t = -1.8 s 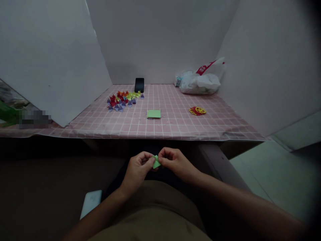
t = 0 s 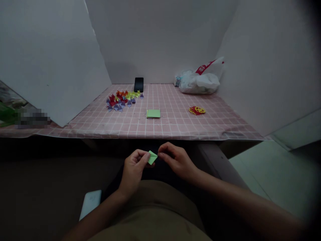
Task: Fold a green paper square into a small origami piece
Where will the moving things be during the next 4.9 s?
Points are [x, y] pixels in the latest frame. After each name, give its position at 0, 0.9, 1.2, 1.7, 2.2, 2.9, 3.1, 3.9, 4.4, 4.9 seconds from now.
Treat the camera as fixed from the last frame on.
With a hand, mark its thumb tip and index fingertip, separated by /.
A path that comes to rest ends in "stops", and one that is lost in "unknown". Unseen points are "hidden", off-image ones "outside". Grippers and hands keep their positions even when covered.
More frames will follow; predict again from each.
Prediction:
left hand: [151, 154]/[150, 157] [155, 157]/[154, 161] [155, 156]/[153, 158] [154, 156]/[154, 159] [154, 157]/[153, 159] [155, 157]/[154, 161] [154, 156]/[154, 161] [152, 156]/[152, 160] [155, 158]/[155, 160] [158, 163]/[156, 160]
right hand: [160, 154]/[159, 155] [157, 158]/[158, 160] [158, 156]/[159, 158] [157, 158]/[158, 157] [158, 158]/[159, 159] [159, 159]/[160, 161] [160, 158]/[161, 160] [156, 162]/[155, 163] [157, 160]/[159, 163] [158, 159]/[159, 163]

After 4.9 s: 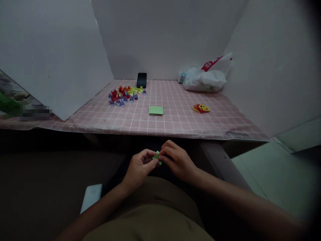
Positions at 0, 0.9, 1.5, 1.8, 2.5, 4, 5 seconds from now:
left hand: [161, 160]/[158, 157] [158, 156]/[157, 155] [159, 158]/[157, 156] [159, 158]/[157, 156] [157, 154]/[156, 157] stops
right hand: [160, 156]/[161, 160] [160, 156]/[161, 158] [160, 156]/[162, 158] [160, 155]/[163, 159] [160, 155]/[163, 158] [160, 155]/[162, 155] [160, 154]/[162, 153]

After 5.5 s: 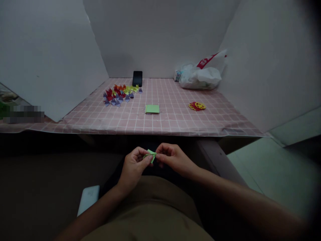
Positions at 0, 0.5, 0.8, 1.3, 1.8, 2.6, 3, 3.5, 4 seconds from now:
folded green origami paper: [151, 155] [152, 156] [152, 156] [154, 155] [152, 155] [153, 154] [154, 150] stops
left hand: [154, 156]/[150, 157] [154, 156]/[151, 157] [155, 156]/[152, 157] [152, 154]/[153, 153] [155, 156]/[151, 155] [154, 156]/[152, 154] [152, 154]/[148, 150] [153, 153]/[151, 151] [154, 152]/[151, 153]

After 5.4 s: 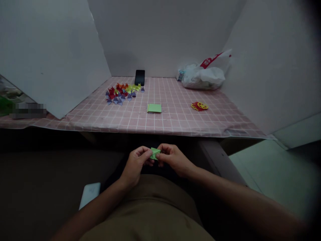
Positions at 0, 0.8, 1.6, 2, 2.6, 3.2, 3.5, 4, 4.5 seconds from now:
left hand: [153, 150]/[153, 155] [154, 152]/[152, 155] [155, 153]/[152, 155] [155, 153]/[152, 156] [153, 152]/[148, 146] [155, 153]/[151, 148] [156, 155]/[153, 150] [155, 154]/[152, 151] [154, 152]/[152, 154]
right hand: [155, 156]/[158, 157] [155, 158]/[158, 159] [155, 158]/[157, 160] [154, 156]/[157, 159] [156, 150]/[158, 155] [155, 151]/[157, 157] [155, 151]/[158, 157] [156, 149]/[158, 156] [156, 148]/[157, 155]

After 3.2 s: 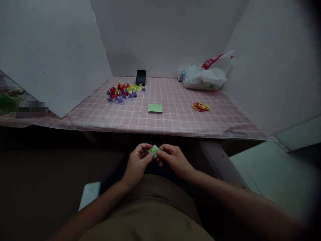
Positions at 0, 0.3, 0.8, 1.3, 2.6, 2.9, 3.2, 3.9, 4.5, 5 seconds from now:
right hand: [156, 151]/[158, 157] [155, 151]/[158, 157] [157, 149]/[158, 156] [157, 148]/[158, 155] [155, 153]/[157, 158] [154, 154]/[159, 159] [155, 153]/[156, 149] [155, 156]/[154, 153] [155, 153]/[156, 154] [155, 153]/[157, 155]

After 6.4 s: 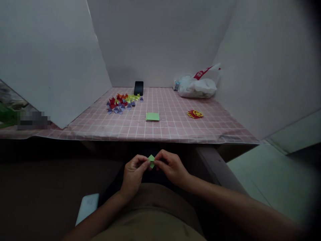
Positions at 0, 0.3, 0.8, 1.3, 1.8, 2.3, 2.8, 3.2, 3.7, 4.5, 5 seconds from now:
right hand: [154, 161]/[156, 166] [155, 159]/[156, 163] [155, 161]/[157, 164] [157, 160]/[159, 166] [156, 161]/[158, 165] [157, 158]/[159, 163] [157, 158]/[159, 162] [156, 158]/[159, 164] [157, 158]/[159, 163] [153, 162]/[156, 155] [153, 162]/[157, 153]

